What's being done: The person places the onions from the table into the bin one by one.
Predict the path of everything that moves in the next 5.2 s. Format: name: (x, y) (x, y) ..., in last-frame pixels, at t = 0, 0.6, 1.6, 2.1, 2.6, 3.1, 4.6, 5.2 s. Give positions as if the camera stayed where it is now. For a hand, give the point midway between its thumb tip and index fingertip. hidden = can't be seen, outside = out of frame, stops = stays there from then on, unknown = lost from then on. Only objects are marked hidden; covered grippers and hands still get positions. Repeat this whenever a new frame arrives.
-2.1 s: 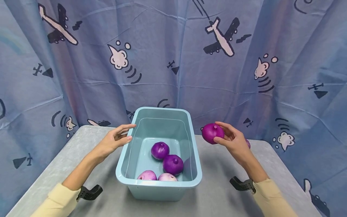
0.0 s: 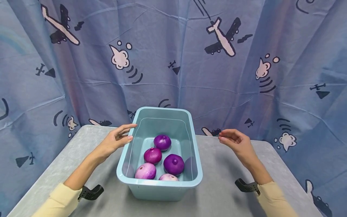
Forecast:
light purple onion: (244, 145) (244, 145) (242, 145) (243, 144) (244, 144) (237, 144) (214, 134) (196, 132)
right hand: (227, 136) (257, 142) (249, 141) (249, 142) (250, 141) (245, 142) (222, 131) (204, 130)

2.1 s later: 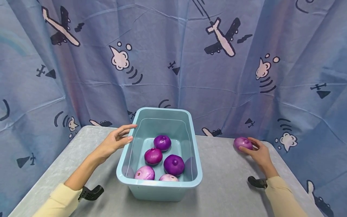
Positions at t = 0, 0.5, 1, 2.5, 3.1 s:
light purple onion: (243, 145) (244, 144) (237, 144) (213, 134) (195, 132)
right hand: (249, 142) (250, 141) (245, 143) (222, 131) (203, 131)

